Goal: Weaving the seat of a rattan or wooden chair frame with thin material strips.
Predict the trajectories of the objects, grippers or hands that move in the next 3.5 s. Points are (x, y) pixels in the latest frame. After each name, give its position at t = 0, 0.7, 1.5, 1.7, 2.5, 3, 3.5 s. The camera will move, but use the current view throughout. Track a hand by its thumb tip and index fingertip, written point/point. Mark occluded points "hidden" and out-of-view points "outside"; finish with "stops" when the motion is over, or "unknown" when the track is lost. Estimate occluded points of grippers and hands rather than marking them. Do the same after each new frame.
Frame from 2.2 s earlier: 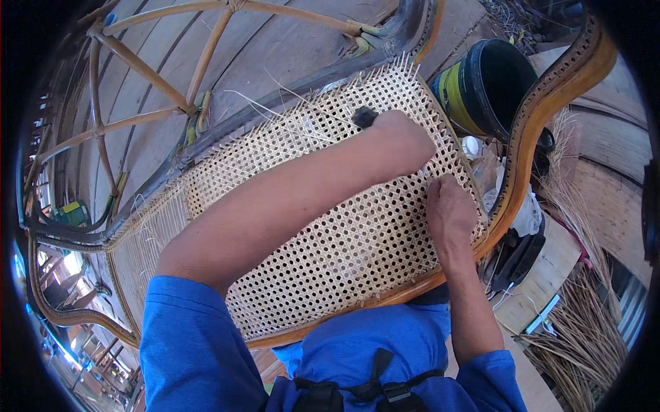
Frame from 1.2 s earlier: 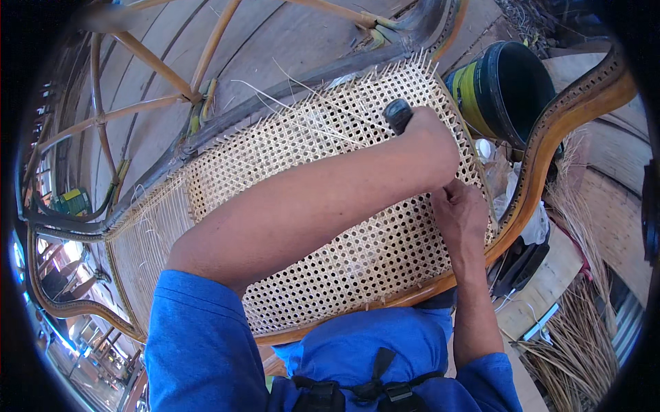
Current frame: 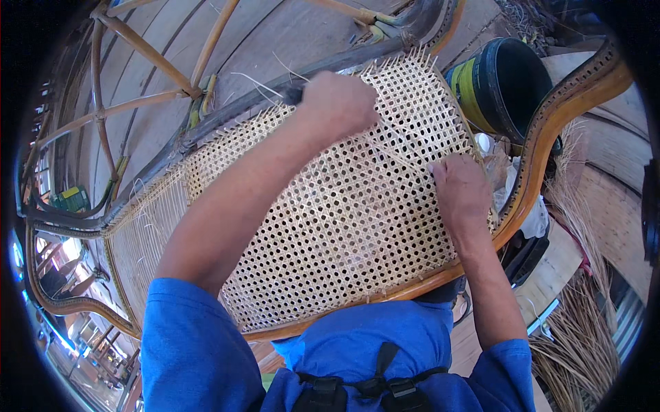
small knife with black wrapped handle: (295, 96) (365, 109) (313, 92) (385, 106) (394, 161) (299, 105) (289, 104)
thin pale rattan weaving strip: (397, 152) (329, 125) (399, 153) (399, 159) (434, 169) (359, 133) (356, 133)
left hand: (378, 119)/(351, 116) (403, 148)/(399, 148) (379, 117)/(365, 115) (385, 114)/(360, 115) (384, 116)/(390, 120) (277, 88)/(280, 85) (263, 86)/(267, 85)
right hand: (440, 166)/(445, 168) (430, 169)/(435, 181) (431, 167)/(439, 166) (449, 198)/(457, 199) (470, 202)/(479, 202) (444, 170)/(450, 168) (463, 187)/(455, 172)

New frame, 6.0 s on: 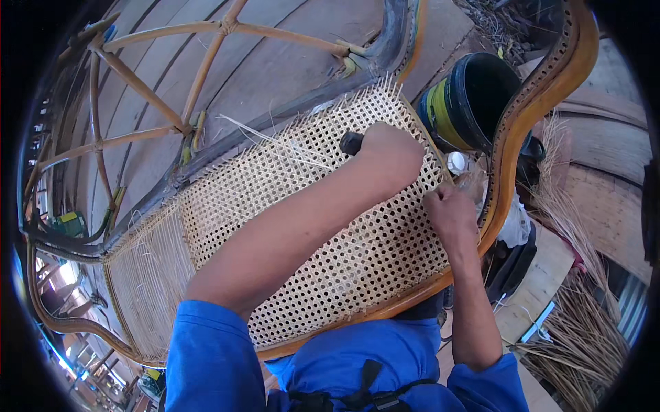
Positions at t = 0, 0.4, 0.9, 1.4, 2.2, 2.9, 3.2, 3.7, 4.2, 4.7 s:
small knife with black wrapped handle: (353, 143) (384, 143) (408, 138) (355, 137) (351, 129) (345, 136) (354, 138) (349, 136) (378, 138) (367, 132)
thin pale rattan weaving strip: (304, 157) (312, 163) (299, 157) (299, 155) (291, 153) (293, 154) (299, 154) (299, 154) (375, 190) (368, 188)
left hand: (400, 166)/(394, 167) (408, 182)/(407, 177) (414, 192)/(418, 181) (408, 170)/(400, 166) (393, 162)/(389, 162) (388, 170)/(385, 170) (391, 171)/(389, 171) (395, 168)/(389, 170) (387, 146)/(369, 155) (368, 138)/(353, 145)
right hand: (434, 196)/(434, 201) (429, 195)/(433, 201) (430, 192)/(433, 195) (431, 185)/(437, 193) (419, 188)/(423, 191) (417, 186)/(420, 187) (418, 190)/(424, 193) (417, 184)/(421, 186) (438, 230)/(445, 218) (453, 225)/(457, 212)

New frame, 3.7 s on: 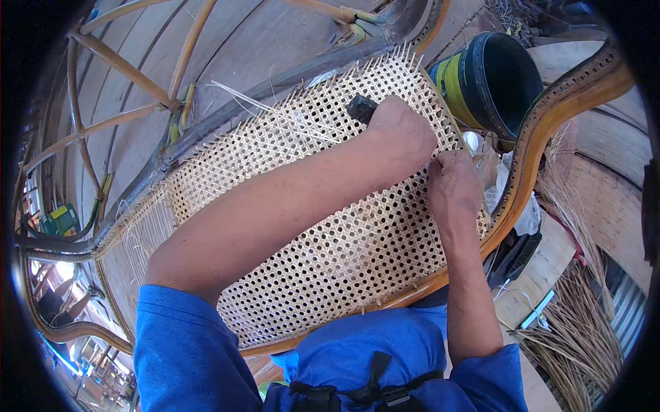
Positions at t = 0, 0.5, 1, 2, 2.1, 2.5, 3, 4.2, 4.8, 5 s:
small knife with black wrapped handle: (362, 109) (396, 113) (381, 105) (397, 112) (400, 113) (414, 120) (460, 136) (447, 151) (465, 176) (468, 175)
thin pale rattan weaving strip: (301, 127) (388, 169) (388, 171) (323, 132) (323, 133) (329, 151) stops
left hand: (413, 147)/(406, 148) (407, 122)/(384, 130) (383, 112)/(364, 119) (230, 93)/(231, 94) (224, 92)/(224, 94) (457, 124)/(428, 111) (429, 123)/(414, 84) unknown
right hand: (435, 165)/(438, 167) (456, 217)/(463, 203) (474, 213)/(481, 201) (453, 171)/(444, 160) (453, 170)/(445, 161) (474, 191)/(444, 168) (465, 140)/(474, 159) (463, 145)/(481, 144) (475, 197)/(476, 191) (483, 188)/(480, 170)

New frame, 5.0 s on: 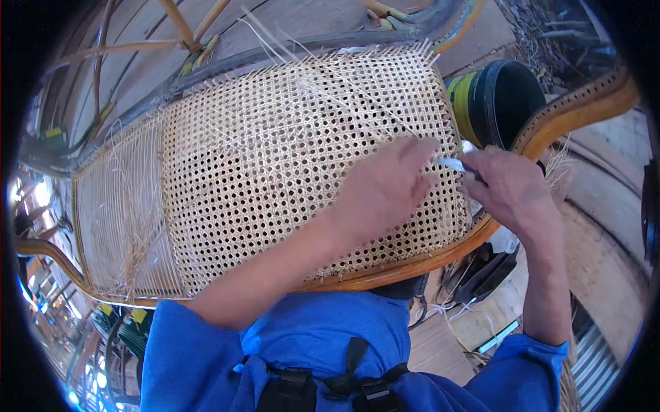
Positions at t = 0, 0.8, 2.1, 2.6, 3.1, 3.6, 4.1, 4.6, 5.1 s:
small knife with black wrapped handle: (458, 166) (467, 162) (448, 101) (469, 309) (268, 342) (287, 319) (217, 237) (270, 179) (309, 150)
left hand: (427, 179)/(423, 148) (431, 210)/(422, 199) (428, 243)/(431, 197) (429, 261)/(441, 264) (257, 319)/(268, 321) (272, 287)/(309, 287) (222, 198)/(249, 213) (301, 159)/(287, 176) (338, 138)/(330, 155)
right hand: (471, 181)/(470, 165) (482, 125)/(472, 106) (440, 60)/(434, 59) (481, 354)/(485, 278) (526, 197)/(532, 179) (508, 186)/(516, 173) (405, 117)/(405, 109) (384, 139)/(386, 133) (393, 122)/(389, 112)

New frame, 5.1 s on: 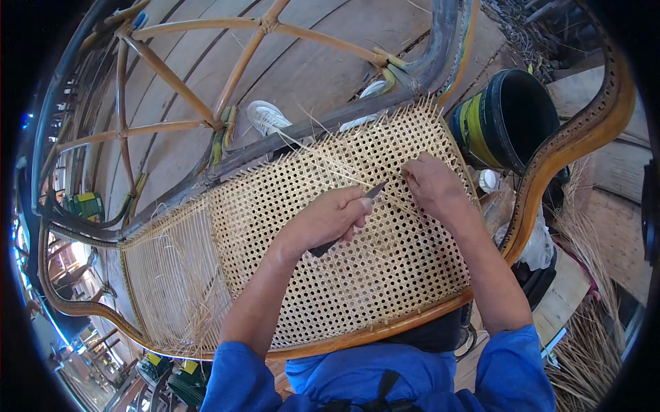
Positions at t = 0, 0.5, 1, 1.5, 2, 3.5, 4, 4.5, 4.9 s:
small knife with black wrapped handle: (345, 221) (364, 211) (365, 184) (365, 161) (393, 155) (392, 142) (324, 132) (309, 130) (365, 138)
thin pale rattan weaving strip: (345, 170) (336, 170) (336, 170) (335, 165) (334, 168) (325, 161) (391, 195) (389, 197) (322, 157)
left hand: (368, 207)/(364, 223) (395, 181)/(392, 201) (446, 200)/(440, 196) (410, 185)/(403, 184) (421, 191)/(419, 189) (413, 192)/(410, 186) (387, 161)/(371, 153) (390, 158)/(369, 153) (400, 173)/(396, 172)
right hand: (415, 177)/(409, 167) (469, 169)/(464, 167) (471, 190)/(467, 187) (450, 208)/(453, 216) (450, 212)/(452, 221) (433, 205)/(438, 208) (432, 196)/(437, 196) (418, 177)/(423, 186) (431, 197)/(439, 208)

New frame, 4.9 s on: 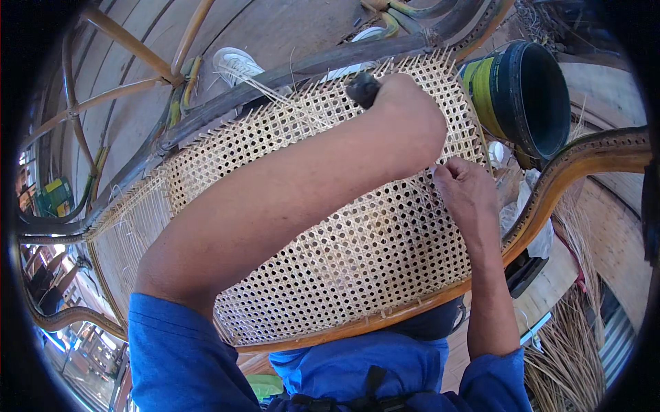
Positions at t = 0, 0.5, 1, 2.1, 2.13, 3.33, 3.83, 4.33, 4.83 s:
small knife with black wrapped handle: (364, 90) (350, 95) (405, 88) (418, 116) (418, 117) (416, 123) (332, 77) (269, 66) hidden
thin pale rattan weaving strip: (304, 111) (403, 172) (399, 168) (401, 174) (399, 175) (438, 174) (365, 151) (362, 143) (418, 174)
left hand: (408, 138)/(401, 136) (408, 135)/(406, 131) (411, 103)/(380, 122) (406, 140)/(386, 131) (406, 140)/(386, 132) (415, 145)/(388, 140) (322, 95)/(310, 93) (268, 81)/(254, 80) (172, 112)/(164, 112)
right hand: (441, 170)/(447, 183) (429, 153)/(443, 163) (456, 189)/(465, 191) (452, 195)/(458, 199) (454, 195)/(459, 199) (470, 211)/(485, 214) (459, 175)/(459, 164) (456, 174)/(456, 168) (454, 302)/(453, 296)

